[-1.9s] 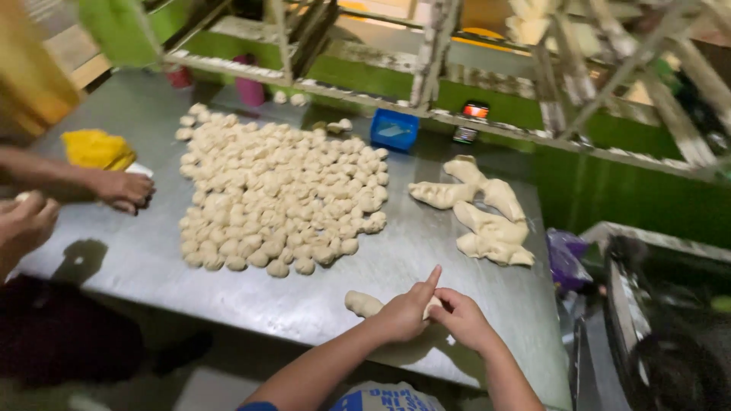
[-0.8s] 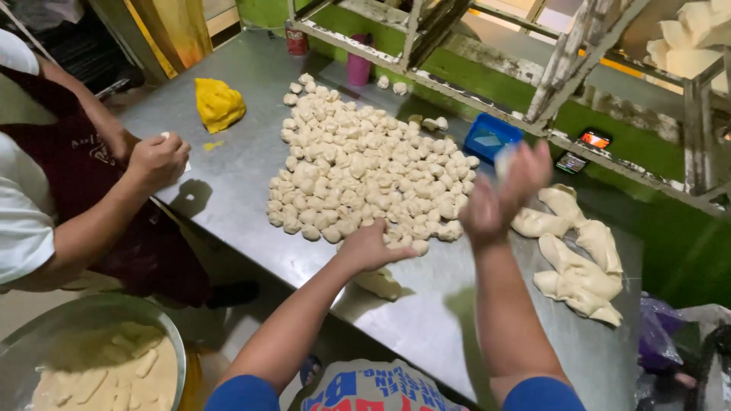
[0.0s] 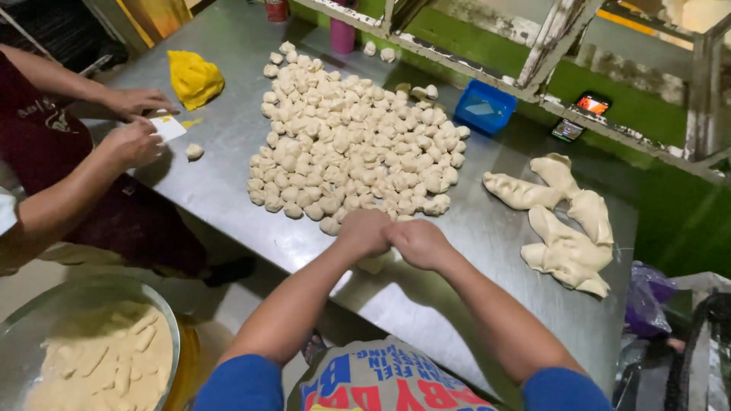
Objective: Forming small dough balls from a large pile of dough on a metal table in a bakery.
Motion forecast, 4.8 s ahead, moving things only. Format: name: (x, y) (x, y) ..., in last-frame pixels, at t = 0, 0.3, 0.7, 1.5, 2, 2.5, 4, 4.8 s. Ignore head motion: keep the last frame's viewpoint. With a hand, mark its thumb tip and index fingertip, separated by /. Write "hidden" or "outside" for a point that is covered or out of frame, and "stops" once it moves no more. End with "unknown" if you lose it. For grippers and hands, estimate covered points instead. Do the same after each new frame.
dough log: (372, 249) (368, 256) (369, 236) (357, 245) (317, 255) (311, 233) (332, 207) (335, 178)
left hand: (393, 234)/(383, 234) (409, 238)/(370, 221) (387, 242)/(385, 220) (365, 242)/(363, 204) (358, 241)/(352, 245) (322, 228)/(325, 197) (337, 219)/(337, 204) (341, 194)/(333, 154)
right hand: (388, 230)/(391, 239) (444, 152)/(482, 125) (387, 225)/(377, 217) (404, 164)/(416, 140) (332, 225)/(356, 239) (389, 153)/(410, 129) (344, 207)/(333, 196) (334, 178)/(331, 174)

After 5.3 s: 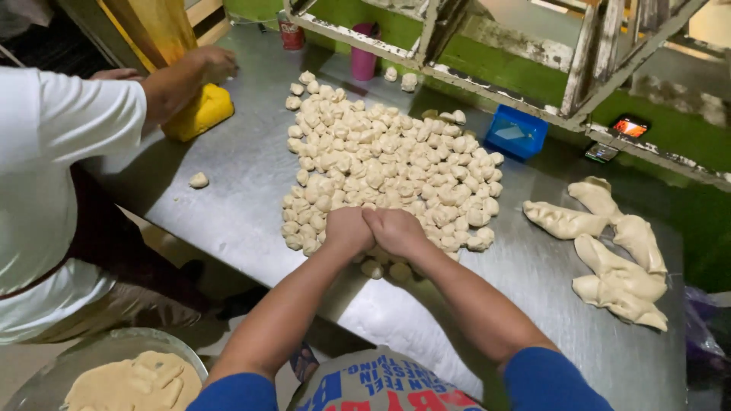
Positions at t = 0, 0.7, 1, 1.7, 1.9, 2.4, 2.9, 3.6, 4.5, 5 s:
dough log: (361, 232) (363, 227) (346, 212) (348, 215) (318, 204) (371, 259) (404, 305) (408, 371) hidden hidden
dough log: (619, 303) (619, 303) (619, 303) (619, 303) (619, 303) (619, 303) (612, 287) (510, 332) (496, 292) (498, 315)
left hand: (368, 213)/(366, 230) (380, 222)/(378, 220) (366, 205)/(355, 205) (362, 202)/(362, 217) (329, 200)/(326, 205) (389, 258)/(373, 256) (423, 303)/(397, 312) (430, 370)/(421, 357) (494, 283)/(477, 246) (493, 313)/(477, 281)
right hand: (360, 210)/(371, 227) (369, 195)/(369, 209) (363, 237)/(372, 243) (347, 194)/(365, 214) (348, 223)/(343, 218) (488, 283)/(493, 266) (589, 281)/(605, 279) (484, 311)/(502, 290) (502, 281)/(516, 252) (510, 296)/(524, 264)

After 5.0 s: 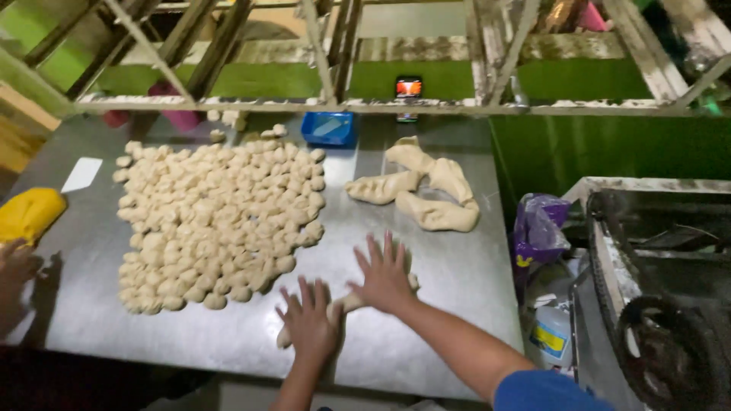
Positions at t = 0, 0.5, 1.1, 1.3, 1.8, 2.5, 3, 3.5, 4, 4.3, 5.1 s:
dough log: (345, 305) (336, 332) (326, 339) (326, 336) (298, 340) (297, 333) (297, 334) (296, 349) (283, 335) (306, 326) (275, 342)
left hand: (340, 304)/(318, 281) (330, 374)/(320, 345) (401, 325)/(389, 291) (384, 294)/(370, 285) (314, 297)/(317, 302) (335, 284)/(328, 283) (328, 271)/(308, 272) (328, 289)/(329, 290) (322, 293)/(307, 264) (317, 292)/(317, 293) (311, 315)/(312, 304)
right hand: (346, 283)/(355, 248) (409, 329)/(412, 298) (385, 313)/(387, 310) (372, 271)/(370, 266) (310, 287)/(331, 286) (323, 276)/(319, 266) (323, 262)/(323, 237) (299, 269)/(322, 275) (301, 277)/(303, 255) (299, 276)/(301, 279) (310, 298)/(302, 288)

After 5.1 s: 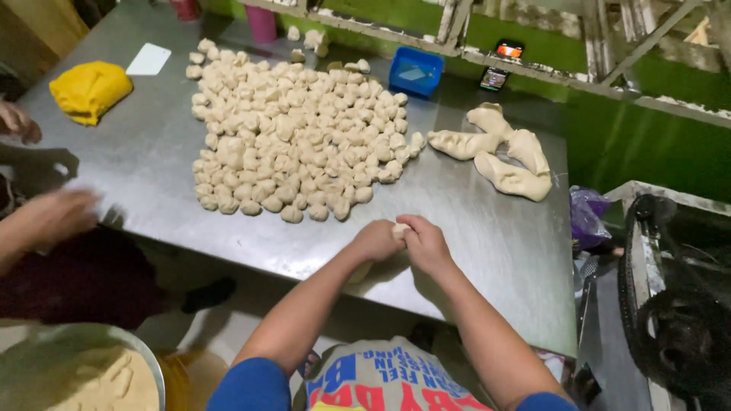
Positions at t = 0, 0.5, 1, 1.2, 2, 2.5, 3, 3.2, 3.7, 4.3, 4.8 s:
dough log: (371, 260) (369, 248) (380, 255) (345, 240) (364, 254) (392, 239) (364, 247) (384, 236) (389, 241) (371, 242) (395, 244)
left hand: (406, 244)/(399, 236) (403, 229)/(378, 222) (397, 232)/(389, 237) (362, 222)/(352, 226) (394, 246)/(384, 250) (400, 247)/(392, 209) (378, 234)/(368, 239) (403, 243)/(375, 220) (393, 245)/(384, 244) (383, 249)/(373, 226) (406, 233)/(399, 243)
right hand: (407, 229)/(397, 218) (413, 226)/(412, 207) (377, 217)/(392, 232) (370, 278)/(392, 287) (395, 244)/(395, 252) (403, 231)/(397, 223) (394, 305)/(391, 303) (414, 221)/(436, 198) (394, 224)/(383, 222) (387, 222)/(398, 197) (399, 215)/(393, 221)

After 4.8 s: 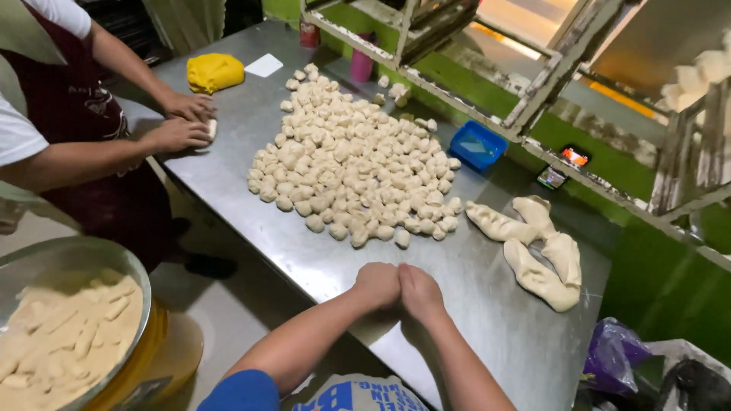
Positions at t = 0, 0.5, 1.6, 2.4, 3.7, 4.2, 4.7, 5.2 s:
dough log: (388, 290) (355, 277) hidden hidden hidden hidden hidden hidden
dough log: (539, 279) (539, 279) (437, 354) (442, 340) (446, 331) (374, 318) (371, 310) (367, 303)
left hand: (402, 284)/(393, 291) (364, 273)/(348, 280) (419, 382)/(438, 351) (469, 353)/(473, 317) (388, 327)/(377, 320) (363, 321)/(372, 274) (433, 292)/(434, 266) (423, 255)/(411, 266)
right hand: (402, 264)/(397, 269) (413, 264)/(426, 249) (419, 375)/(433, 349) (469, 350)/(485, 328) (523, 385)/(535, 372) (404, 302)/(404, 303) (426, 268)/(423, 264) (415, 243)/(421, 267)

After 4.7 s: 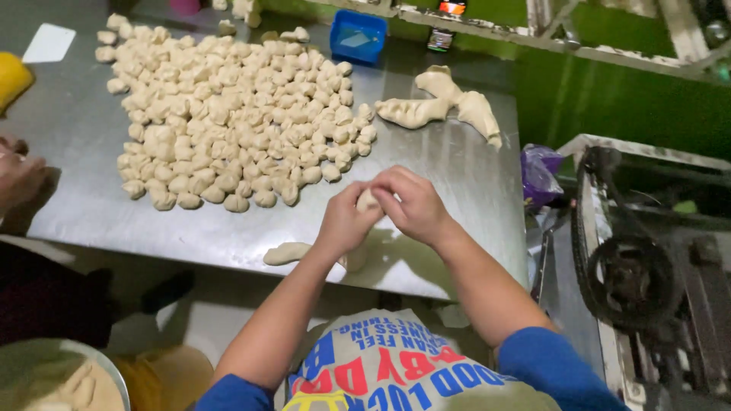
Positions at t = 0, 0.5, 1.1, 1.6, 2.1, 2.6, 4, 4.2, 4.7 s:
dough log: (343, 249) (344, 240) (337, 241) (332, 240) (337, 227) (322, 235) (313, 225) (316, 232) (307, 232)
left hand: (389, 206)/(378, 181) (364, 176)/(357, 191) (353, 194)/(341, 156) (366, 173)/(357, 187) (363, 181)/(347, 132) (341, 182)/(332, 189) (342, 183)/(327, 139) (346, 199)/(343, 188) (330, 170)/(321, 177)
right hand: (373, 190)/(368, 188) (351, 170)/(367, 187) (343, 187)/(339, 179) (359, 168)/(363, 183) (348, 171)/(352, 176) (349, 198)/(349, 201) (335, 176)/(327, 172) (342, 176)/(336, 174) (333, 195)/(334, 190)

